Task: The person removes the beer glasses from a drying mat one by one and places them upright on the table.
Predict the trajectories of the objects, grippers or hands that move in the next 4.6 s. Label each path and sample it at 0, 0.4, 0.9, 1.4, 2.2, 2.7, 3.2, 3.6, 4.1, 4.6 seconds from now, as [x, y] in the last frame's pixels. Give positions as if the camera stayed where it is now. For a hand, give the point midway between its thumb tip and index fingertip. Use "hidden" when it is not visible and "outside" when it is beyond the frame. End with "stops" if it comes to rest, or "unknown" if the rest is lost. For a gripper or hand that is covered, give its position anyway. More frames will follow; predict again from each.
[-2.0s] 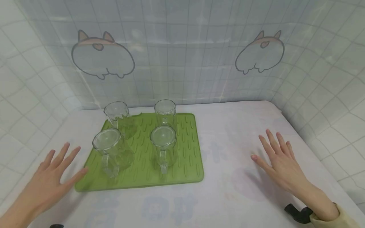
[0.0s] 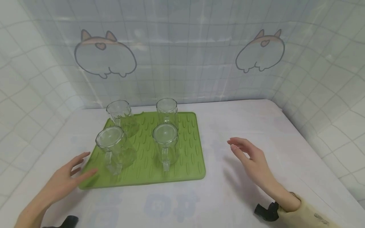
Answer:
right hand: [227, 144] [212, 150] [197, 155] [185, 158] [165, 161] [155, 162] [154, 159] [156, 156] stops

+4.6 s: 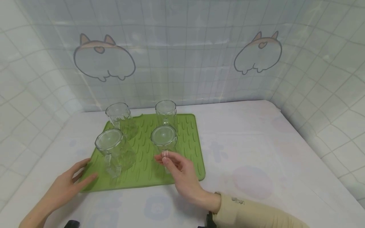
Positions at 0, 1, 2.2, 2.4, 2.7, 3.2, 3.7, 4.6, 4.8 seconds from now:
clear glass beer mug: [165, 144] [173, 142] [191, 142] stops
left hand: [85, 167] [86, 167] [85, 165] [84, 165] [83, 165] [84, 164] [82, 163] [79, 155] [79, 155]
right hand: [155, 158] [162, 159] [181, 159] [181, 158] [182, 159] [183, 158] [184, 161] stops

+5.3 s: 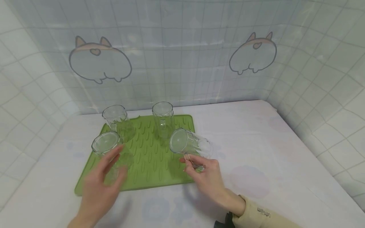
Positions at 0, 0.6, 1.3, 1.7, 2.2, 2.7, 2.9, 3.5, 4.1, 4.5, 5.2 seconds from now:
clear glass beer mug: [190, 144] [189, 144] [187, 146] [187, 146] [186, 147] [183, 144] [183, 143] [181, 139] [179, 137] [178, 135] [178, 134]
left hand: [117, 159] [155, 156] [170, 144] [170, 145] [167, 145] [164, 143] [162, 142] [158, 139] [155, 138] [153, 137] [152, 138]
right hand: [179, 164] [179, 165] [177, 165] [175, 167] [172, 167] [176, 166] [181, 161] [188, 153] [192, 150] stops

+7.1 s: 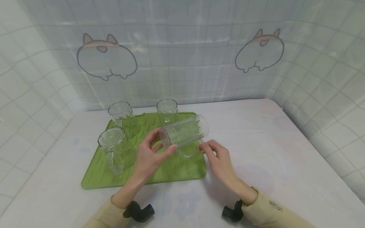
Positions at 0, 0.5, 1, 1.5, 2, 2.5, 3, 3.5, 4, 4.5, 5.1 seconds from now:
left hand: [164, 139] [164, 140] [165, 142] [166, 143] [167, 145] [168, 146] [169, 147] [171, 149] [172, 150] [174, 152] [176, 156]
right hand: [197, 148] [198, 147] [198, 145] [199, 146] [201, 144] [202, 142] [202, 141] [202, 142] [200, 142] [199, 143] [196, 145]

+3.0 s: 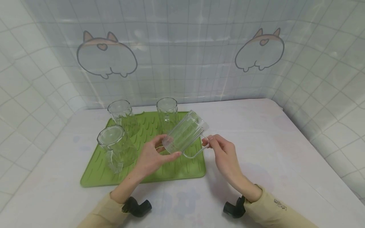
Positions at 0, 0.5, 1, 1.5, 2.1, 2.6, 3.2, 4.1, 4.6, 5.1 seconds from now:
clear glass beer mug: [185, 134] [186, 134] [186, 135] [186, 136] [185, 138] [183, 139] [182, 140] [180, 141] [181, 140] [188, 131]
left hand: [169, 146] [170, 147] [172, 149] [173, 151] [175, 154] [175, 155] [175, 157] [175, 158] [171, 152] [151, 135]
right hand: [202, 140] [201, 140] [200, 141] [199, 142] [196, 144] [193, 147] [191, 149] [189, 151] [189, 150] [195, 145]

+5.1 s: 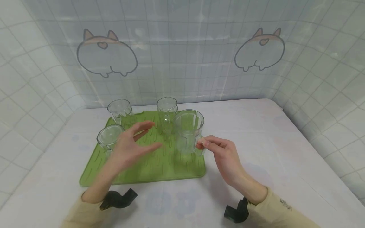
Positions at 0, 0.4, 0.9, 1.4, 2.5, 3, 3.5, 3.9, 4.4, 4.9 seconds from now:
clear glass beer mug: [188, 131] [198, 124] [203, 122] [205, 120] [214, 115] [216, 114] [219, 113] [224, 111] [230, 111] [236, 110]
left hand: [152, 135] [116, 116] [82, 110] [84, 121] [89, 136] stops
right hand: [196, 145] [204, 137] [209, 132] [211, 130] [218, 124] [221, 122] [224, 119] [227, 117] [234, 115] [241, 112]

